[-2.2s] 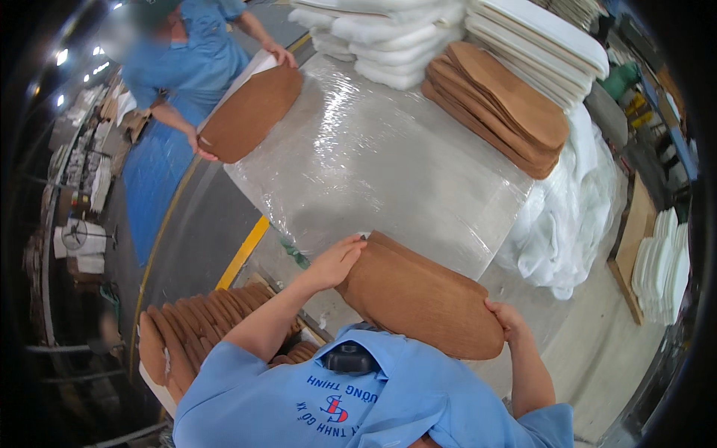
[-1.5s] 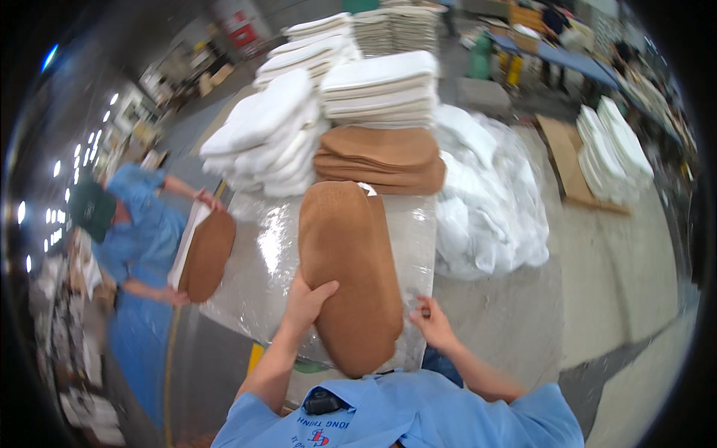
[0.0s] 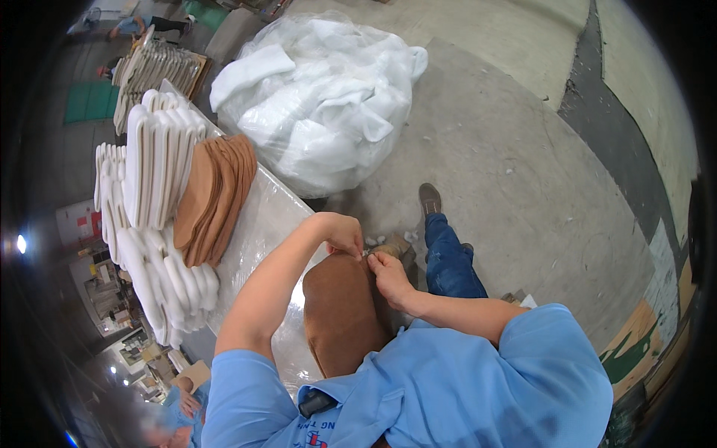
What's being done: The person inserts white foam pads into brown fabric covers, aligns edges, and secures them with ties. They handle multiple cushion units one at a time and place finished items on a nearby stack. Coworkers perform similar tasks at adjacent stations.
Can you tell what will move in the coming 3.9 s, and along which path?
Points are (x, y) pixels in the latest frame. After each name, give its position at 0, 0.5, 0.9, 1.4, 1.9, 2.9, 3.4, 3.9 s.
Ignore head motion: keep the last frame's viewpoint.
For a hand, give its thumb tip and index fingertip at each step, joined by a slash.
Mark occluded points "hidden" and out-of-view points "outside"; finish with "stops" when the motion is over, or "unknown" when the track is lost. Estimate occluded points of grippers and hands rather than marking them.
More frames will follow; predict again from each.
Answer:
brown fabric cover with foam pad: (342, 316) (360, 305) (382, 290) (398, 279) (416, 284) (397, 294) stops
left hand: (357, 260)/(355, 259) (374, 233)/(375, 242) (388, 214)/(387, 221) (391, 214)/(391, 224) (397, 218)/(398, 224) (385, 223)/(380, 227) (345, 288)/(348, 289) (355, 296)/(359, 301)
right hand: (369, 255)/(363, 263) (384, 240)/(378, 249) (396, 220)/(390, 228) (391, 216)/(388, 221) (397, 225)/(394, 230) (388, 237)/(384, 243) (384, 201)/(391, 210) (359, 244)/(374, 243)

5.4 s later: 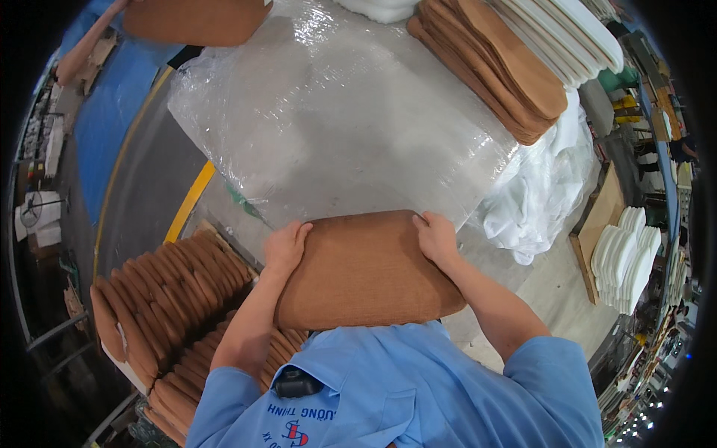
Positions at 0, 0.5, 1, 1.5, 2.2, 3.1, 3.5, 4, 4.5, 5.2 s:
brown fabric cover with foam pad: (365, 270) (362, 264) (360, 267) (354, 228) (385, 258) (384, 263) (380, 269) stops
left hand: (311, 225)/(301, 232) (277, 262)/(266, 252) (297, 265)/(286, 270) (236, 210)/(267, 201) (336, 303)/(364, 259) (364, 220)/(354, 216) (358, 222)/(347, 224) (349, 220)/(338, 223) (341, 222)/(330, 226) (314, 299)/(277, 270)
right hand: (415, 216)/(422, 224) (457, 236)/(465, 224) (448, 239)/(442, 256) (451, 227)/(429, 231) (505, 231)/(495, 214) (404, 214)/(410, 212) (393, 203)/(399, 210) (392, 205)/(398, 208) (398, 205)/(404, 207) (434, 268)/(465, 228)

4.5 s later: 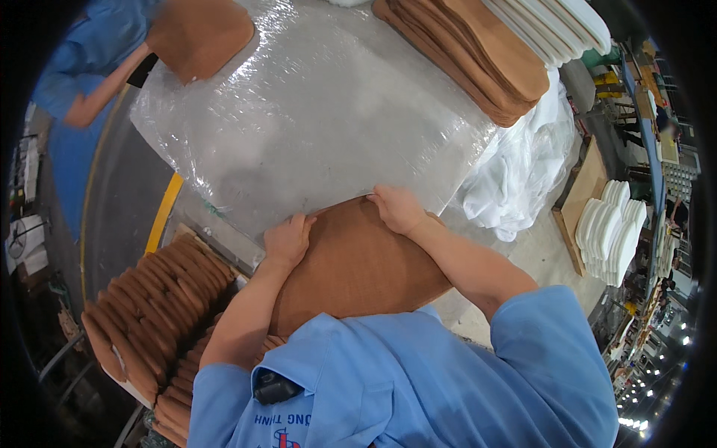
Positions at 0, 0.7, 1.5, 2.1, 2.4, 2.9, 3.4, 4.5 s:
brown fabric cover with foam pad: (356, 262) (352, 264) (354, 254) (344, 253) (339, 240) (353, 252) (364, 266) (372, 238)
left hand: (313, 221)/(302, 226) (291, 304)/(253, 276) (270, 245)/(274, 258) (217, 260)/(255, 261) (219, 254)/(253, 247) (235, 268)/(258, 252) (280, 275)/(290, 279) (249, 222)/(265, 209)
right hand: (370, 199)/(376, 200) (410, 264)/(441, 219) (412, 197)/(410, 211) (474, 190)/(434, 203) (464, 179)/(428, 188) (481, 194)/(452, 194) (442, 240)/(434, 248) (469, 196)/(458, 184)

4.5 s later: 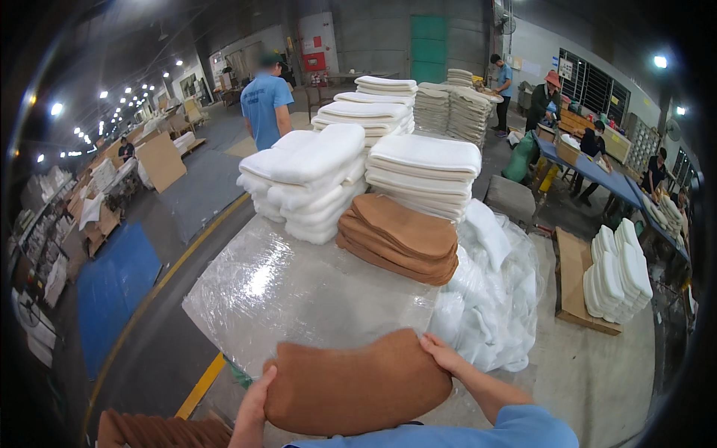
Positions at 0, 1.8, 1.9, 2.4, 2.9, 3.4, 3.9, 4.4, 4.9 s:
brown fabric cover with foam pad: (356, 384) (332, 373) (329, 368) (330, 372) (324, 370) (312, 372) (325, 371) (319, 364) (316, 364)
left hand: (272, 373)/(283, 371) (281, 308)/(279, 303) (281, 303)/(278, 296) (291, 319)/(284, 310) (279, 316)/(277, 314) (260, 271)/(272, 274) (301, 275)/(315, 288) (273, 296)/(285, 296) (271, 302)/(279, 294)
right hand: (417, 339)/(414, 338) (369, 384)/(359, 386) (363, 371)/(355, 382) (301, 322)/(285, 307) (282, 312)/(276, 311) (271, 318)/(271, 322) (290, 317)/(286, 319) (304, 305)/(297, 297) (286, 314)/(277, 302)

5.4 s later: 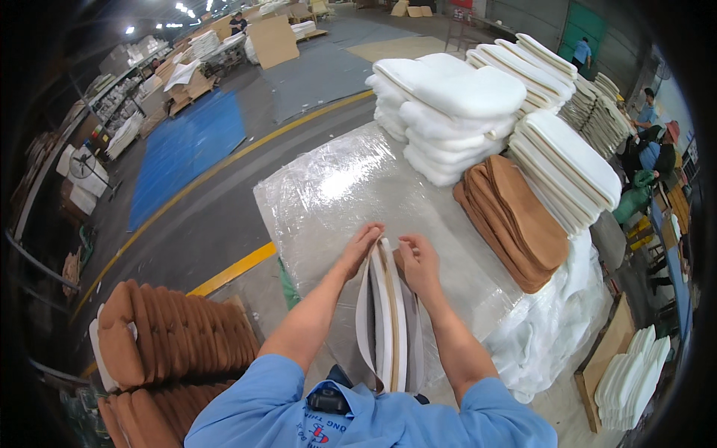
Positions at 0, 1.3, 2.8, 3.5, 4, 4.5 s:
brown fabric cover with foam pad: (388, 317) (421, 318) (445, 351) (446, 343) (443, 345) (441, 336)
left hand: (376, 228)/(383, 223) (345, 362)/(343, 337) (500, 284)/(504, 291) (493, 283)/(492, 291) (489, 287)/(489, 294) (477, 278)/(483, 276)
right hand: (402, 243)/(401, 236) (522, 288)/(499, 279) (484, 307)/(484, 320) (504, 275)/(493, 271) (496, 279)/(493, 275) (495, 272)/(493, 271)

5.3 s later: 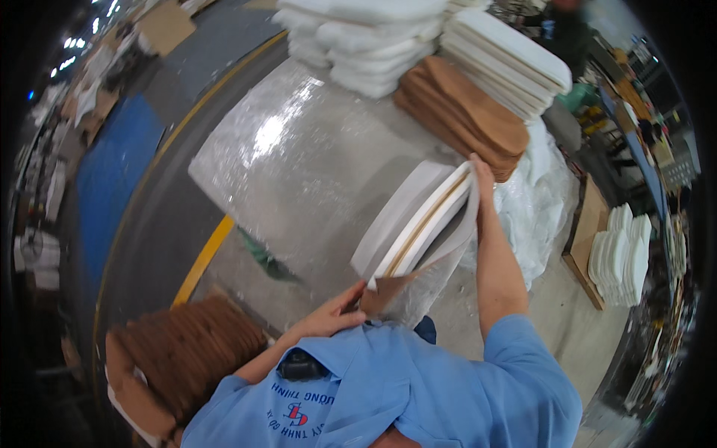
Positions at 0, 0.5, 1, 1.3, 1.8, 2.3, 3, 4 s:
brown fabric cover with foam pad: (417, 232) (414, 225) (417, 231) (419, 234) (419, 233) (418, 240) (427, 245) (453, 227)
left hand: (363, 317)/(364, 283) (366, 293)/(361, 266) (370, 288)/(363, 269) (375, 294)/(363, 274) (405, 303)/(390, 287) (425, 189)/(410, 168) (437, 154)/(442, 158) (448, 158)/(449, 164)
right hand: (472, 152)/(467, 161) (475, 160)/(465, 163) (481, 165)/(475, 177) (472, 165)/(478, 180) (442, 143)/(441, 146) (438, 180)/(447, 159) (444, 174)/(444, 179) (444, 145)/(439, 150)

